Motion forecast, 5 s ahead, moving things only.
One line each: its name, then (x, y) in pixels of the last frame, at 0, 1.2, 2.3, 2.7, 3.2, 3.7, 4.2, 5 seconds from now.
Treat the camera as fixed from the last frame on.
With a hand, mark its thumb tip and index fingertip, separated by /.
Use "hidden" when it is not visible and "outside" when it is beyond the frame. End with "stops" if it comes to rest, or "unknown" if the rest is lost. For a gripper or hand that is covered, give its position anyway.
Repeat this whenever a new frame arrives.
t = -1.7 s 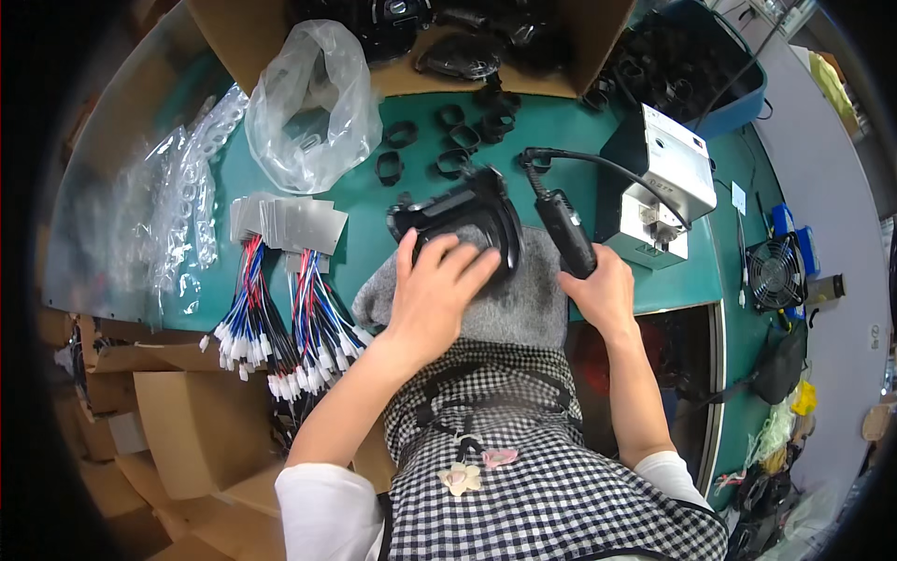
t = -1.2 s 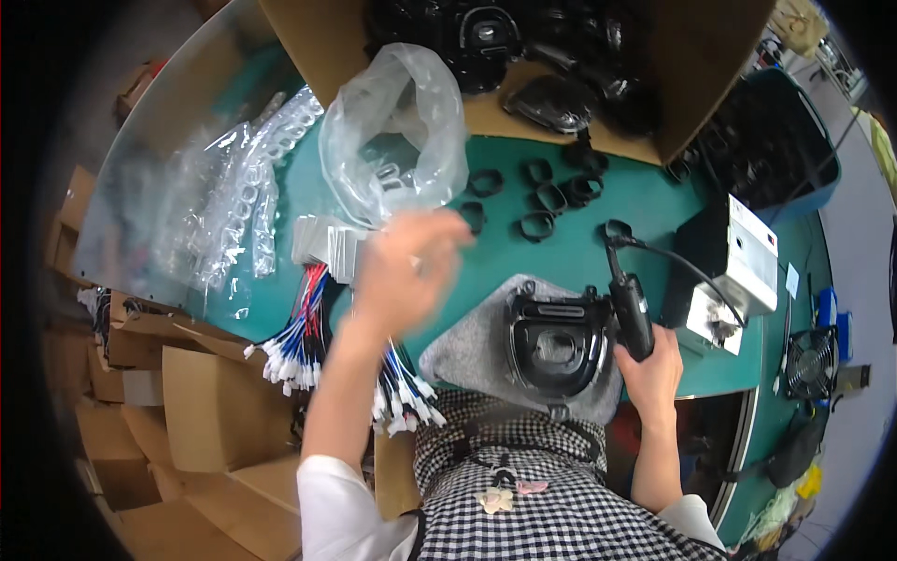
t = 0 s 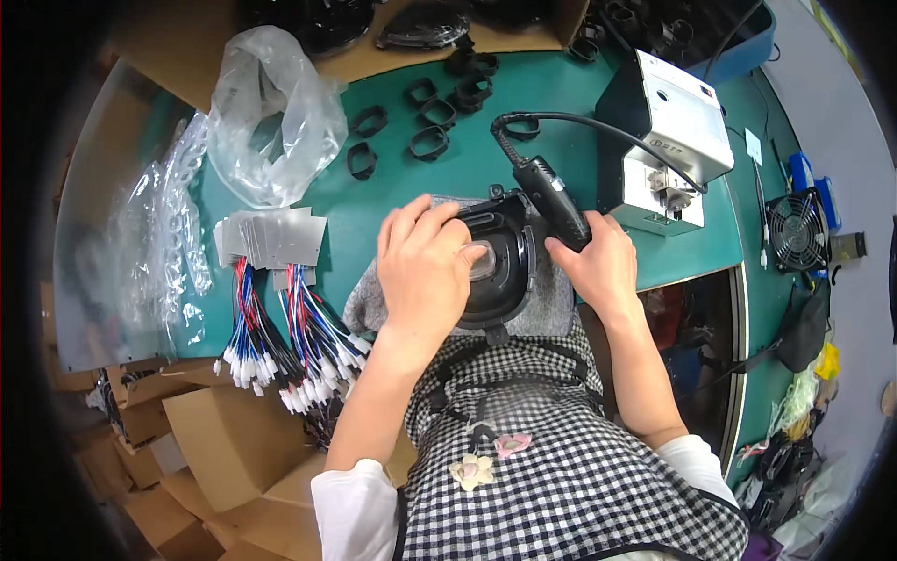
black electric screwdriver: (552, 203) (514, 240) (751, 239) (790, 214) (763, 204) (681, 181) (662, 208) (769, 189)
metal LED board with wires: hidden hidden (288, 241) (188, 304) (476, 253) (486, 257) (490, 258) (482, 254)
left hand: (474, 247)/(457, 242) (474, 296)/(435, 247) (310, 274)/(303, 212) (227, 307)/(172, 226) (496, 289)/(462, 217) (501, 292)/(483, 222) (505, 292)/(485, 224) (503, 292)/(456, 210)
right hand: (555, 244)/(583, 226) (523, 284)/(525, 218) (702, 255)/(717, 189) (741, 186)/(782, 151) (717, 192)/(742, 138) (555, 216)/(607, 125) (528, 251)/(535, 140) (732, 172)/(756, 137)

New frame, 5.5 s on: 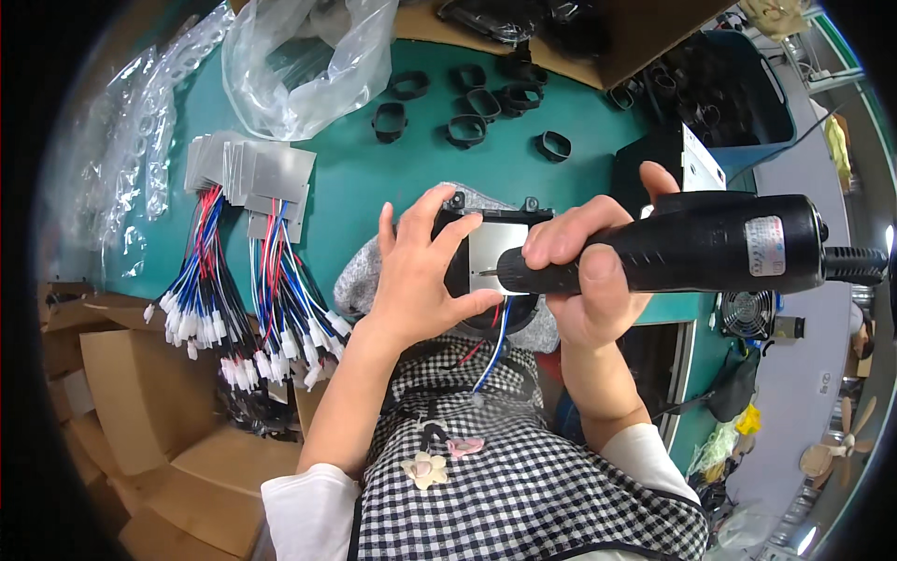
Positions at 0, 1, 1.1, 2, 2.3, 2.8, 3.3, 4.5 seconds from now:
black electric screwdriver: (673, 250) (670, 166) (613, 131) (382, 310) (523, 187) (722, 234) (644, 243) (672, 253)
grey cloth mat: (448, 278) (448, 278) (448, 278) (363, 224) (400, 229) (517, 195) (485, 256) (454, 266)
black plastic lamp housing: (491, 266) (482, 257) (474, 258) hidden hidden hidden hidden hidden
metal LED board with wires: (498, 258) (487, 249) (479, 253) hidden hidden hidden hidden hidden
black plastic ring: (554, 146) (554, 146) (554, 146) (554, 146) (554, 146) (554, 146) (554, 146) (637, 249)
left hand: (491, 300)/(472, 219) (432, 241)/(416, 205) (422, 234)/(408, 196) (228, 410)/(235, 405) (284, 317)/(238, 286) (357, 172)/(412, 130) (450, 314)/(473, 256) (521, 102)/(538, 110)
right hand: (586, 252)/(639, 156) (629, 174)/(649, 149) (586, 171)/(610, 146) (420, 325)/(405, 271) (526, 247)/(543, 180) (673, 249)/(704, 228) (613, 289)/(638, 245) (631, 289)/(632, 248)

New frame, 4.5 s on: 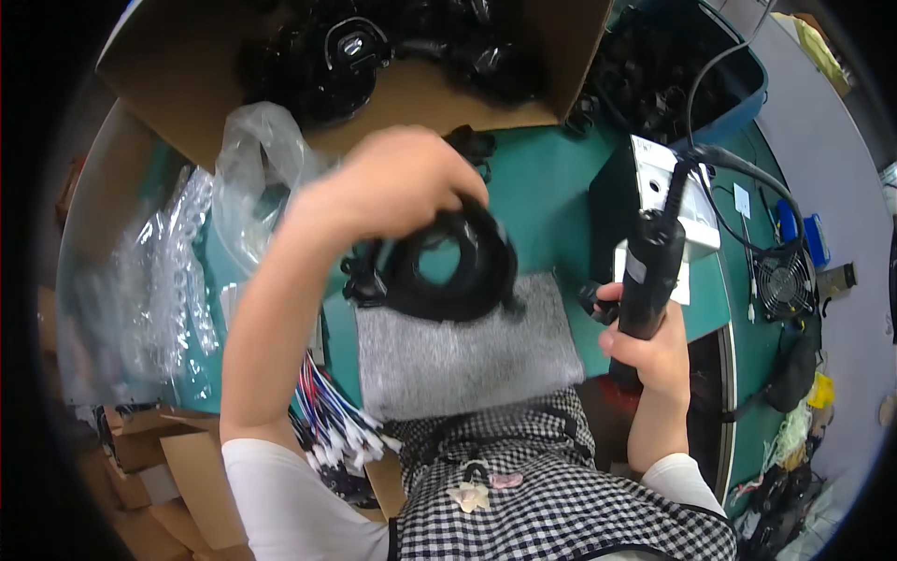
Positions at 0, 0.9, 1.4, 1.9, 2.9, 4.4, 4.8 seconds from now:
black electric screwdriver: (645, 288) (555, 298) (565, 311) (557, 304) (550, 302) (531, 329) (641, 335)
black plastic lamp housing: (442, 266) (465, 347) stops
clear plastic lens: hidden hidden hidden (260, 225) (470, 346) stops
black plastic ring: (598, 302) hidden hidden hidden hidden (467, 351) (465, 347)
left hand: (440, 203)/(461, 201) (327, 275)/(311, 234) (293, 215)/(296, 203) (258, 220)/(258, 205) (456, 340)/(450, 334) (478, 371)/(455, 336) (306, 348)/(287, 291)
right hand: (604, 342)/(602, 296) (567, 334)/(574, 300) (566, 346)/(584, 309) (561, 340)/(577, 305) (558, 337)/(580, 305) (515, 386)/(517, 348) (602, 370)/(614, 294)

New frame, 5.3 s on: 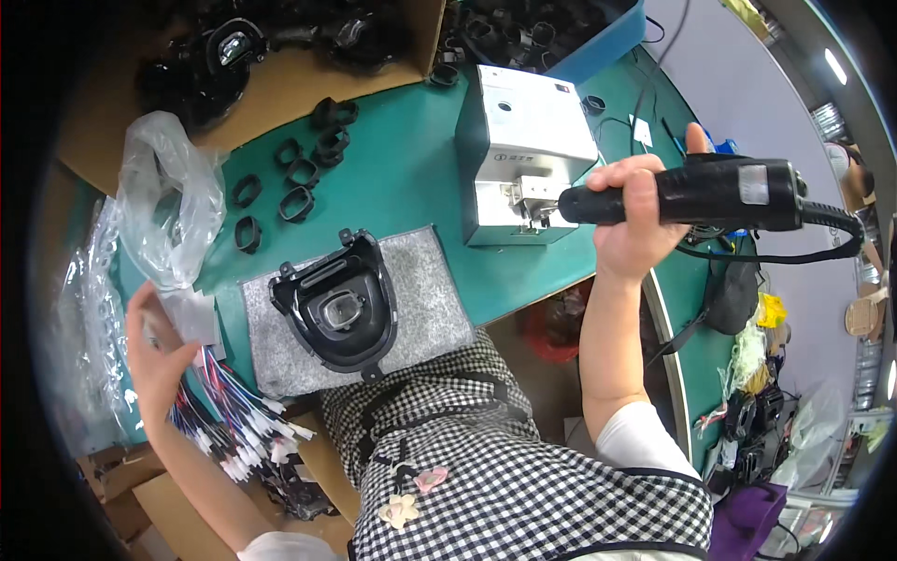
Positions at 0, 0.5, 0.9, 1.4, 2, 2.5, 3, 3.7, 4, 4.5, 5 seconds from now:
black electric screwdriver: (687, 196) (625, 134) (578, 200) (459, 169) (405, 161) (413, 173) (648, 154) (347, 230) (279, 269) (333, 244) (350, 280)
metal LED board with wires: (161, 331) (149, 364) (343, 299) (353, 298) (359, 297) (354, 290) (349, 295) (349, 295) (346, 299) (339, 302) (352, 293)
left hand: (184, 344)/(151, 286) (199, 398)/(127, 311) (372, 326)/(325, 269) (383, 326)/(337, 267) (389, 319)/(346, 268) (382, 315)/(340, 259) (377, 323)/(327, 261) (370, 326)/(316, 272) (371, 329)/(316, 273) (353, 332)/(308, 277) (341, 323)/(331, 317)
right hand: (635, 171)/(688, 126) (565, 155)/(595, 86) (496, 218)/(543, 122) (341, 253)/(389, 138) (326, 289)/(305, 209) (348, 268)/(336, 200) (579, 148)/(616, 106) (277, 285)/(318, 157) (268, 341)/(257, 217) (297, 304)/(324, 157) (301, 316)/(336, 165)

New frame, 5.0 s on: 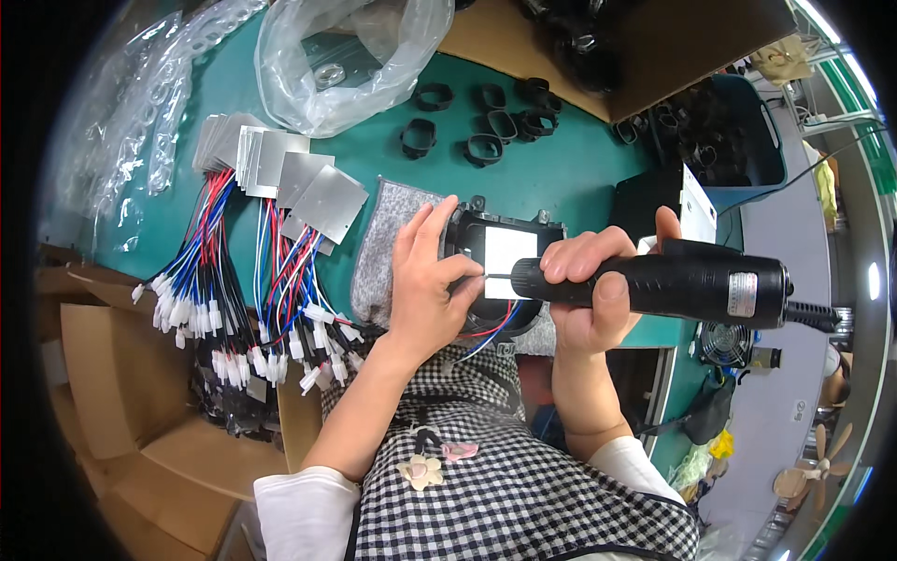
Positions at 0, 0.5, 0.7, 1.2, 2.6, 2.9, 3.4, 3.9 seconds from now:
black electric screwdriver: (659, 283) (640, 273) (623, 288) (694, 293) (509, 145) (607, 220) (552, 252) (569, 270)
black plastic lamp housing: hidden hidden hidden hidden hidden hidden (535, 46) (505, 264)
black plastic ring: (484, 149) (484, 149) (484, 149) (484, 149) hidden (572, 223) (541, 276) hidden
left hand: (475, 281)/(474, 271) (491, 301)/(480, 236) (495, 301)/(483, 227) (480, 280)/(459, 207) (105, 334)/(104, 321) (469, 51)/(480, 29) (506, 65)/(501, 52) (485, 331)/(498, 293)
right hand: (612, 284)/(664, 195) (507, 304)/(571, 178) (486, 339)/(504, 222) (656, 273)/(700, 219) (515, 190)/(523, 161) (572, 264)/(574, 243) (551, 291)/(565, 271) (559, 309)/(577, 284)

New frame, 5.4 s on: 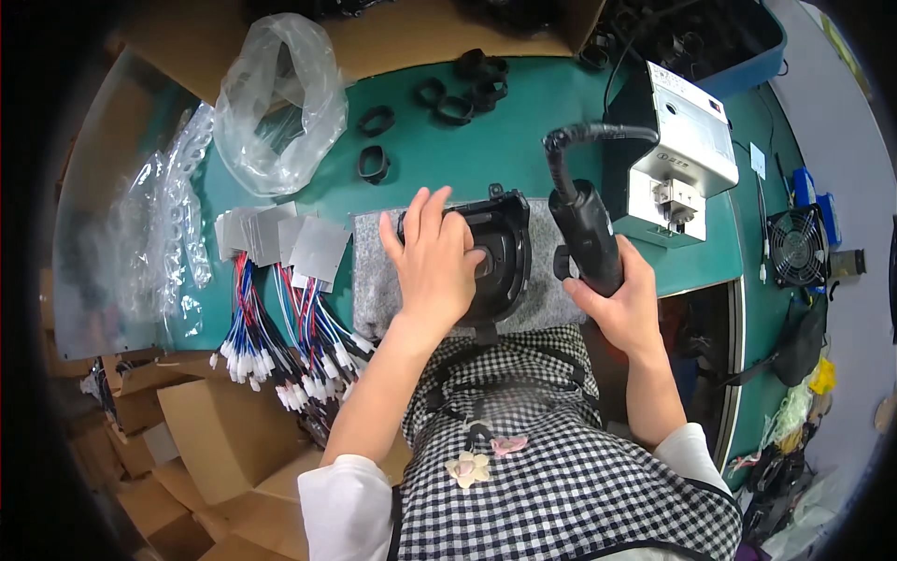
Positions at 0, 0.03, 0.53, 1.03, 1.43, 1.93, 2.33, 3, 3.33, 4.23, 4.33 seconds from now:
black electric screwdriver: (587, 238) (583, 237) (452, 239) (447, 248) (553, 218) (545, 238) (611, 236) (809, 254) (784, 228) (717, 232) (705, 213)
metal LED board with wires: hidden hidden hidden hidden hidden hidden hidden (228, 248) (425, 269) (486, 248) (488, 251)
black plastic ring: (563, 262) (560, 261) (531, 260) (501, 259) (476, 259) (482, 265) (479, 259) (479, 259) (479, 259) hidden hidden
left hand: (472, 254)/(462, 248) (471, 254)/(462, 248) (471, 298)/(440, 246) (474, 302)/(448, 254) (476, 291)/(444, 241) (490, 290)/(472, 253) (323, 281)/(314, 205) (242, 290)/(214, 207) (450, 314)/(411, 222) (492, 285)/(479, 214) (493, 288)/(480, 216)
right hand: (570, 288)/(588, 244) (567, 288)/(584, 243) (486, 275)/(488, 227) (486, 277)/(486, 240) (538, 287)/(552, 231) (524, 290)/(523, 246) (572, 288)/(577, 228) (777, 206)/(814, 180) (737, 223)/(766, 147) (637, 233)/(694, 134) (597, 228)/(654, 127)

